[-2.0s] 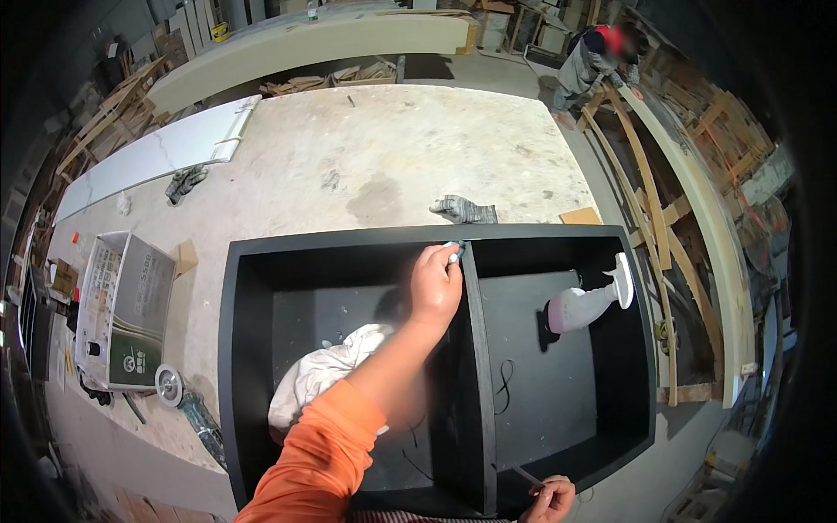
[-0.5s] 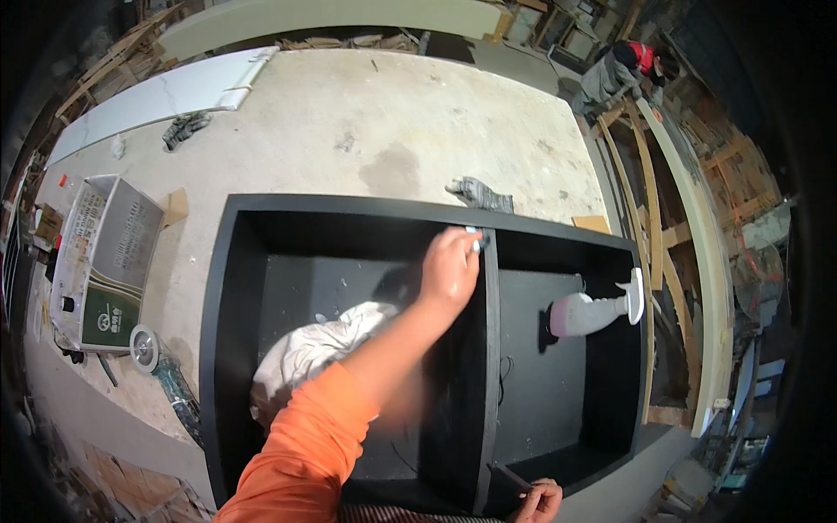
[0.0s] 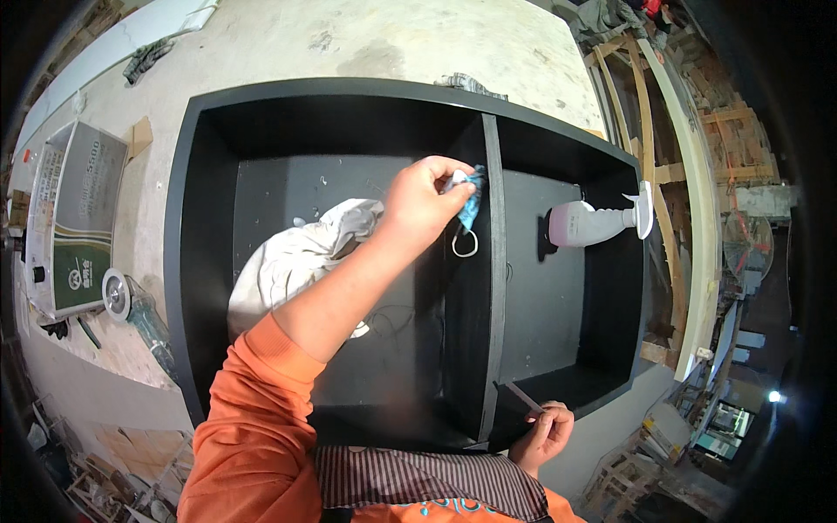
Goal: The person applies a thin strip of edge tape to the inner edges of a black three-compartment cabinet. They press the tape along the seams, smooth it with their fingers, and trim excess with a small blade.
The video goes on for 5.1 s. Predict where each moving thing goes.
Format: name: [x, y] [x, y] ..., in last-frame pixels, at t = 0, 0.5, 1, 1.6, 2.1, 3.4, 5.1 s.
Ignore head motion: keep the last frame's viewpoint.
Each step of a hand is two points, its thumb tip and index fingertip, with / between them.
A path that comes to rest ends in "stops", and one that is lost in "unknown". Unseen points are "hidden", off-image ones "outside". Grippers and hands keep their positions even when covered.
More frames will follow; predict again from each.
blue face mask with black stains: [468, 199] [485, 226] [492, 200] [493, 295] [476, 336] [273, 360] [256, 379]
thin metal blade: [523, 396] [531, 394] [530, 395] [529, 396] [533, 392] [520, 386] [536, 377]
left hand: [470, 189]/[468, 175] [489, 219]/[485, 205] [490, 200]/[486, 190] [484, 308]/[491, 296] [469, 339]/[479, 330] [246, 346]/[254, 326] [230, 376]/[230, 372]
right hand: [546, 411]/[544, 416] [552, 407]/[549, 411] [552, 408]/[547, 413] [550, 410]/[548, 415] [554, 414]/[549, 418] [550, 416]/[549, 417] [565, 393]/[565, 397]

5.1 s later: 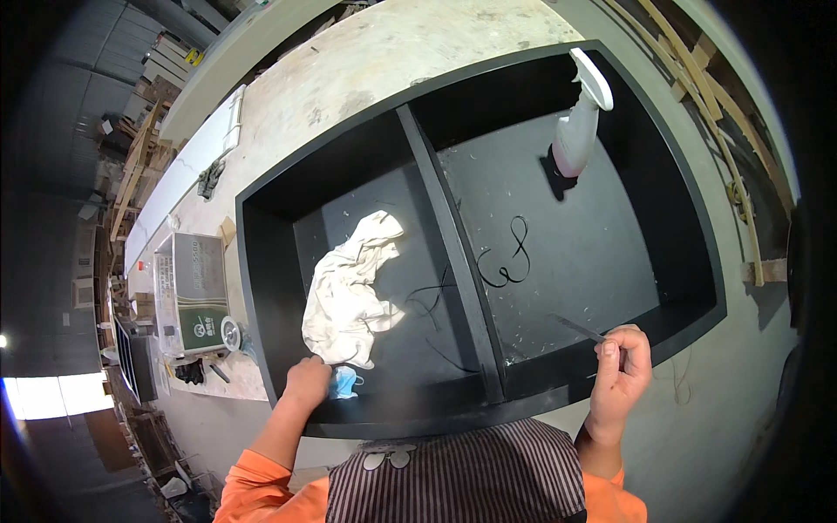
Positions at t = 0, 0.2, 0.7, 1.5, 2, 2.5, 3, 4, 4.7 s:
blue face mask with black stains: [344, 382] [346, 374] [300, 324] [379, 346] [436, 346] [524, 278] [497, 255] [503, 258] [548, 272]
thin metal blade: [579, 328] [567, 328] [370, 333] [362, 330] [357, 328] [357, 328] [357, 328] [357, 328] [376, 327]
left hand: [320, 380]/[322, 378] [320, 374]/[316, 374] [287, 359]/[286, 356] [314, 357]/[327, 328] [406, 373]/[415, 355] [415, 367]/[421, 358] [417, 370]/[421, 362] [409, 366]/[416, 363] [385, 333]/[385, 326]
right hand: [607, 340]/[608, 345] [587, 338]/[590, 344] [363, 347]/[370, 339] [384, 343]/[379, 327] [438, 354]/[441, 330] [521, 282]/[514, 258] [509, 271]/[480, 252] [518, 273]/[483, 253] [590, 272]/[568, 244]

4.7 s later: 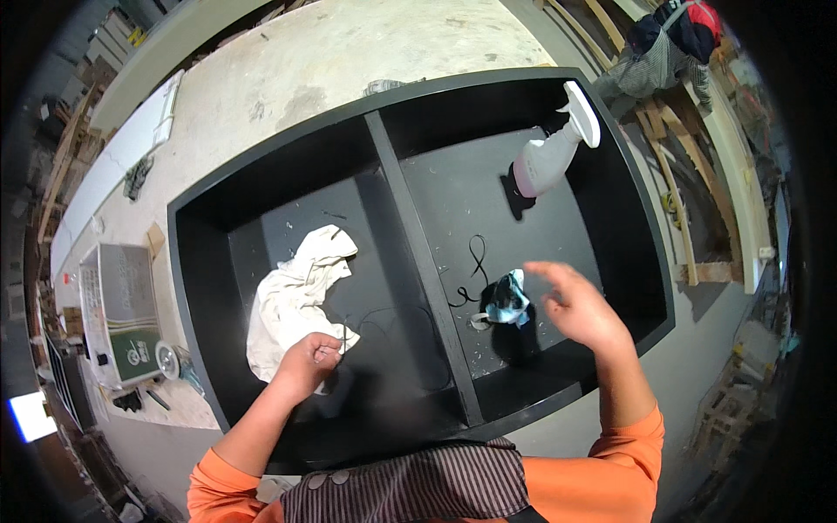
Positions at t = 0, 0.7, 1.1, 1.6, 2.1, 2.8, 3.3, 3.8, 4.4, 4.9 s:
thin metal blade: [327, 349] hidden hidden [265, 376] [274, 491] [199, 511] [141, 481] [116, 469] [80, 429] [69, 414]
left hand: [337, 356]/[336, 347] [300, 350]/[297, 350] [299, 360]/[292, 357] [272, 393]/[264, 392] [265, 486]/[265, 477] [202, 512]/[199, 508] [169, 496]/[170, 495] [160, 502]/[161, 502] [110, 468]/[111, 469] [80, 437]/[81, 438]
right hand: [553, 294]/[534, 268] [614, 324]/[612, 323] [607, 320]/[607, 322] [610, 327]/[613, 323] [367, 477]/[360, 474] [201, 506]/[206, 504] [143, 480]/[147, 479] [118, 470]/[121, 469] [82, 431]/[83, 430] [70, 414]/[71, 413]

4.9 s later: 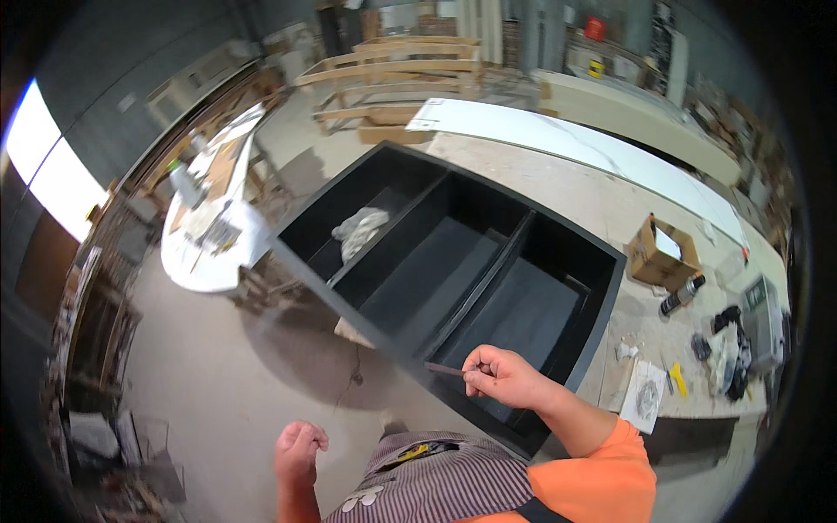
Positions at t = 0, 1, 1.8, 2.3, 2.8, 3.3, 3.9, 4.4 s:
thin metal blade: [447, 370] [526, 247] [531, 231] [530, 233] [527, 237] [521, 246] [514, 259] [506, 271]
left hand: [307, 426]/[312, 433] [515, 238]/[510, 241] [524, 220]/[521, 225] [523, 222]/[521, 227] [519, 229]/[518, 231] [515, 237]/[513, 238] [506, 251]/[504, 253] [498, 262]/[495, 265]
right hand: [466, 375]/[465, 375] [536, 250]/[535, 254] [540, 235]/[540, 239] [539, 238]/[538, 241] [535, 242]/[534, 245] [532, 251]/[529, 254] [523, 262]/[522, 266] [516, 276]/[514, 279]

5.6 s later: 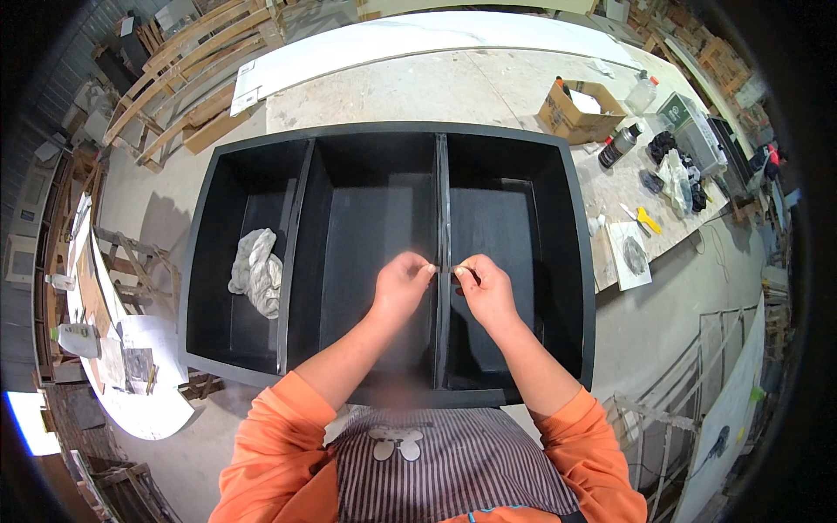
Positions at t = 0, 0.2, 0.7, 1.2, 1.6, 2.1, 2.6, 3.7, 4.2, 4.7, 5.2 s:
thin metal blade: [445, 269] [445, 281] [444, 301] [444, 326] [444, 346] [444, 370] [444, 377] [444, 384] [456, 372] [469, 359] [482, 344]
left hand: [431, 267]/[427, 269] [431, 280]/[425, 280] [430, 301]/[422, 301] [430, 325]/[422, 325] [429, 345]/[421, 345] [430, 369]/[422, 367] [430, 376]/[421, 374] [430, 384]/[423, 381] [444, 371]/[410, 368] [429, 362]/[421, 360] [296, 296]/[294, 291]
right hand: [459, 269]/[461, 271] [459, 282]/[461, 283] [458, 303]/[462, 304] [457, 328]/[463, 326] [458, 348]/[465, 345] [458, 373]/[464, 370] [456, 379]/[461, 375] [458, 384]/[461, 382] [442, 385]/[442, 377] [444, 373]/[444, 372] [497, 350]/[500, 347]

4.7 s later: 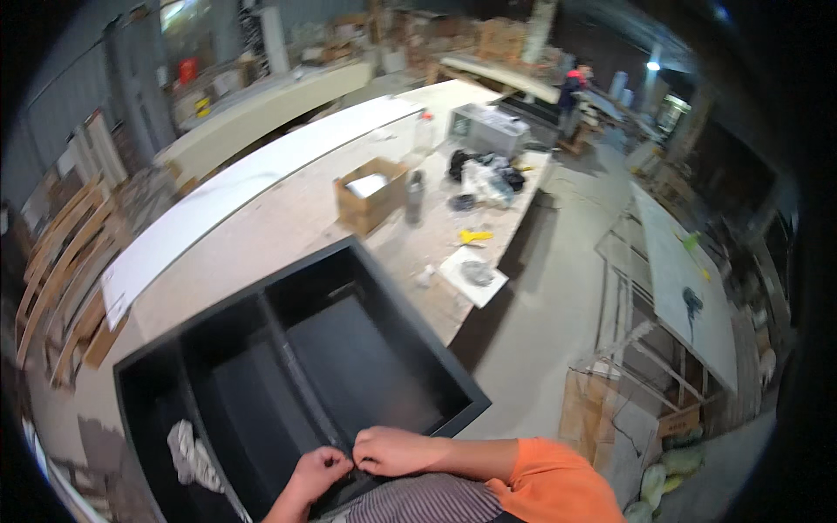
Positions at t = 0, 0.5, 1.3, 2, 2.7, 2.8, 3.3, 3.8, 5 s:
thin metal blade: [373, 444] [373, 428] [315, 411] [359, 334] [370, 325] [371, 323] [324, 329] [279, 313] [277, 308]
thin black edge strip: hidden [205, 425] [271, 443] hidden hidden hidden hidden hidden hidden
left hand: [351, 462]/[346, 465] [209, 457]/[206, 455] [271, 460]/[261, 460] [313, 409]/[292, 409] [377, 408]/[369, 408] [386, 412]/[378, 411] [315, 358]/[308, 365] [267, 312]/[270, 322] [266, 311]/[267, 318]
right hand: [363, 464]/[364, 463] [386, 426]/[387, 422] [329, 409]/[329, 405] [361, 339]/[359, 342] [372, 331]/[371, 334] [374, 330]/[372, 334] [340, 334]/[340, 332] [289, 306]/[287, 302] [289, 300]/[290, 310]

